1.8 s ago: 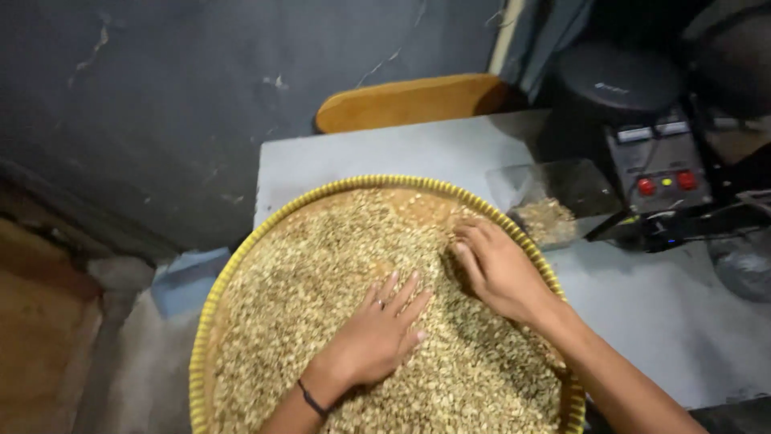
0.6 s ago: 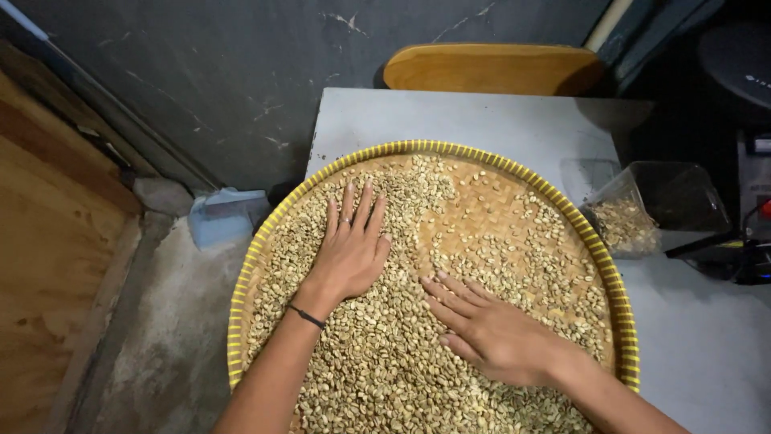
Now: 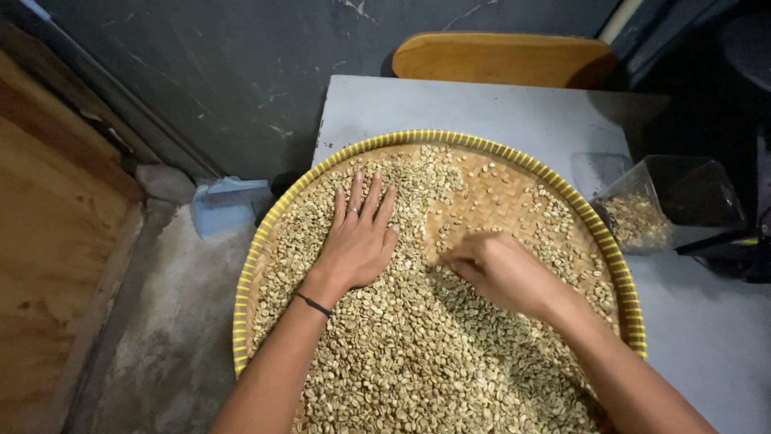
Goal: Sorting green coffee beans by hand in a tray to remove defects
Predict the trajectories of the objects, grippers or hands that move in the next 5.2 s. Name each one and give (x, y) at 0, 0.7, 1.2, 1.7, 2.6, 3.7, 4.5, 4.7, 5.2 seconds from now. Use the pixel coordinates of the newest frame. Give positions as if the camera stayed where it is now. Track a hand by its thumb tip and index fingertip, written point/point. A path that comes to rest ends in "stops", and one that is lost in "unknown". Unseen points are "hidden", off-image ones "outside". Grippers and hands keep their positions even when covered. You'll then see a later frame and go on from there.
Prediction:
pile of green coffee beans: (410, 313) (411, 306) (414, 298) (413, 301) (415, 309) stops
left hand: (394, 228)/(393, 191) (406, 221)/(400, 183) (483, 287)/(474, 246) (493, 323)/(504, 278) (393, 295)/(356, 252) (487, 274)/(452, 229) (450, 308)/(430, 256) (437, 323)/(416, 270) (446, 330)/(432, 276)
right hand: (455, 273)/(446, 276) (451, 248)/(449, 244) (478, 213)/(475, 203) (469, 215)/(466, 214) (465, 242)/(450, 238) (481, 216)/(477, 211) (454, 224)/(446, 197) (418, 258)/(410, 214) (426, 237)/(425, 199)

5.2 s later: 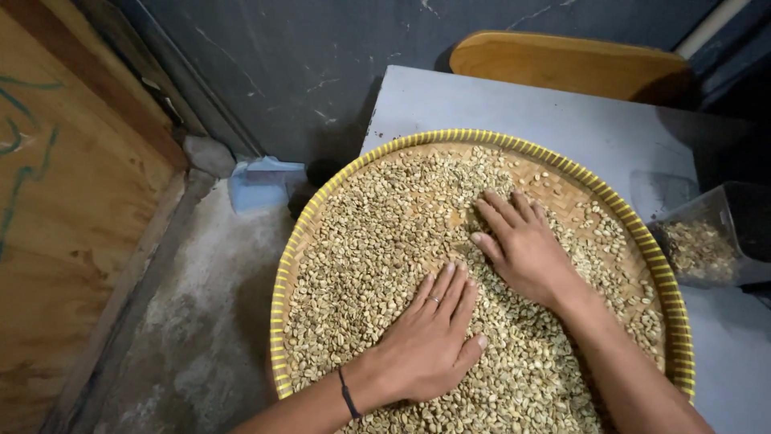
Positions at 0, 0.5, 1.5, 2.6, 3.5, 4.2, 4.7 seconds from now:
left hand: (489, 336)/(478, 279) (409, 239)/(419, 237) (398, 230)/(409, 214) (391, 219)/(410, 194) (386, 266)/(402, 225) (394, 276)/(391, 252) (395, 272)/(401, 258)
right hand: (474, 239)/(477, 200) (461, 234)/(455, 233) (458, 229)/(445, 219) (445, 239)/(435, 234) (443, 237)/(448, 235) (422, 257)/(413, 247) (423, 260)/(420, 249)

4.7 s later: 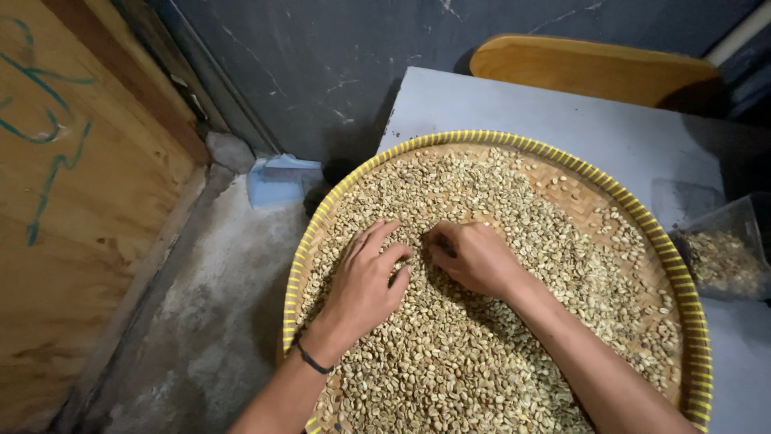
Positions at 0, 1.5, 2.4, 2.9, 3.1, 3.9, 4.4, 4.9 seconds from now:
left hand: (405, 269)/(411, 256) (424, 246)/(430, 239) (407, 212)/(413, 222) (423, 240)/(429, 236) (428, 230)/(432, 231) (423, 217)/(421, 216) (417, 239)/(425, 238) (418, 238)/(421, 242)
right hand: (433, 259)/(431, 248) (466, 235)/(455, 228) (449, 259)/(442, 244) (480, 226)/(476, 230) (491, 217)/(477, 216) (481, 244)/(470, 242) (468, 243)/(465, 234) (470, 242)/(466, 234)

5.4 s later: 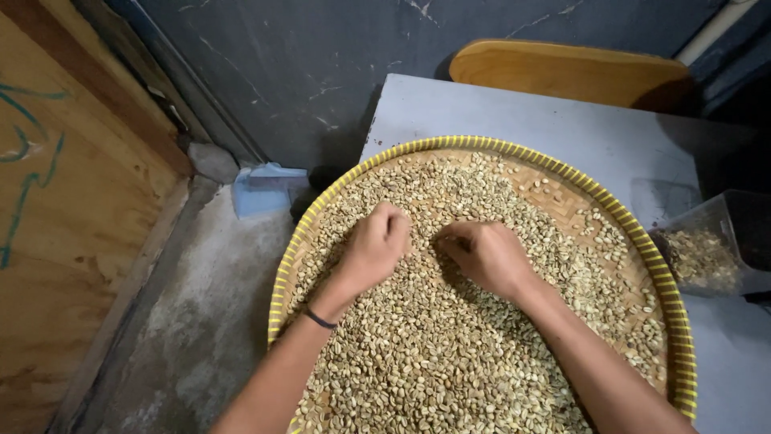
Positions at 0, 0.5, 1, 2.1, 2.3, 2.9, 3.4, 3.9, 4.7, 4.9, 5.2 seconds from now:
left hand: (405, 221)/(411, 234) (400, 222)/(401, 234) (400, 249)/(405, 250) (420, 241)/(426, 244) (427, 254)/(440, 252) (443, 253)/(448, 256) (437, 246)/(433, 252) (426, 211)/(428, 222) (436, 265)/(440, 267) (427, 262)/(432, 261) (444, 266)/(456, 260)
right hand: (445, 258)/(435, 248) (453, 265)/(453, 261) (461, 242)/(463, 237) (465, 241)/(463, 239) (494, 218)/(483, 224) (487, 245)/(474, 237) (467, 256)/(456, 256) (464, 237)/(455, 224) (480, 266)/(472, 267) (470, 265)/(464, 262) (482, 269)/(484, 268)

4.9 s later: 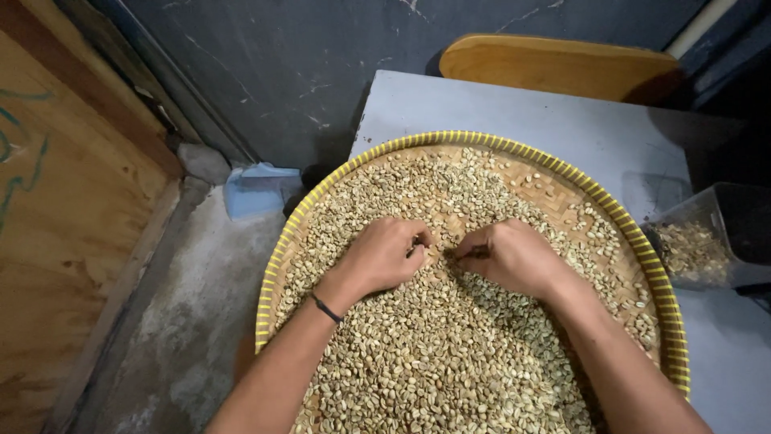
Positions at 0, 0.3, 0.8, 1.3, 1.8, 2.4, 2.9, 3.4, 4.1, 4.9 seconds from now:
left hand: (416, 261)/(422, 260) (433, 265)/(446, 258) (441, 261)/(440, 259) (449, 254)/(460, 247) (448, 249)/(447, 250) (422, 208)/(425, 216) (434, 264)/(441, 258) (432, 242)/(438, 246) (432, 274)/(441, 273) (409, 217)/(420, 226)
right hand: (460, 263)/(455, 261) (473, 267)/(475, 266) (503, 240)/(497, 240) (485, 264)/(478, 259) (480, 247)/(466, 240) (460, 249)/(456, 243) (492, 231)/(485, 223) (464, 276)/(455, 271) (491, 240)/(480, 247) (467, 291)/(461, 286)

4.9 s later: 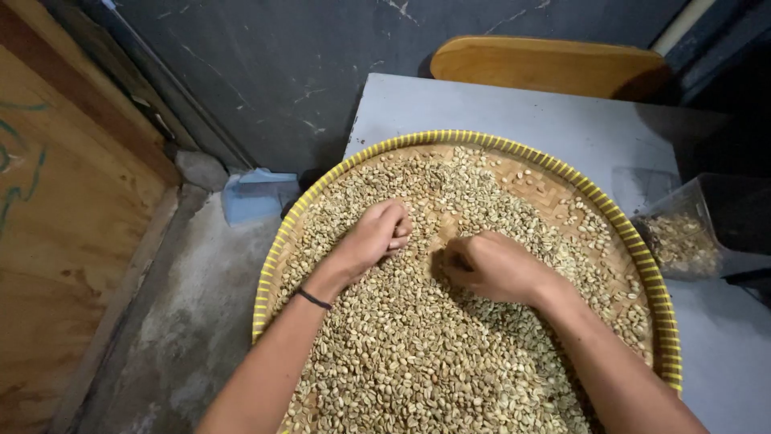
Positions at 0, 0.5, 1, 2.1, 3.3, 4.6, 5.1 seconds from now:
left hand: (399, 214)/(410, 222) (413, 241)/(420, 243) (418, 242)/(414, 248) (391, 262)/(404, 262) (401, 254)/(394, 257) (402, 222)/(406, 223) (394, 198)/(400, 219)
right hand: (458, 285)/(452, 280) (473, 221)/(452, 223) (440, 242)/(435, 237) (442, 259)/(427, 253) (423, 266)/(415, 262) (458, 231)/(443, 230) (435, 244)/(428, 237)

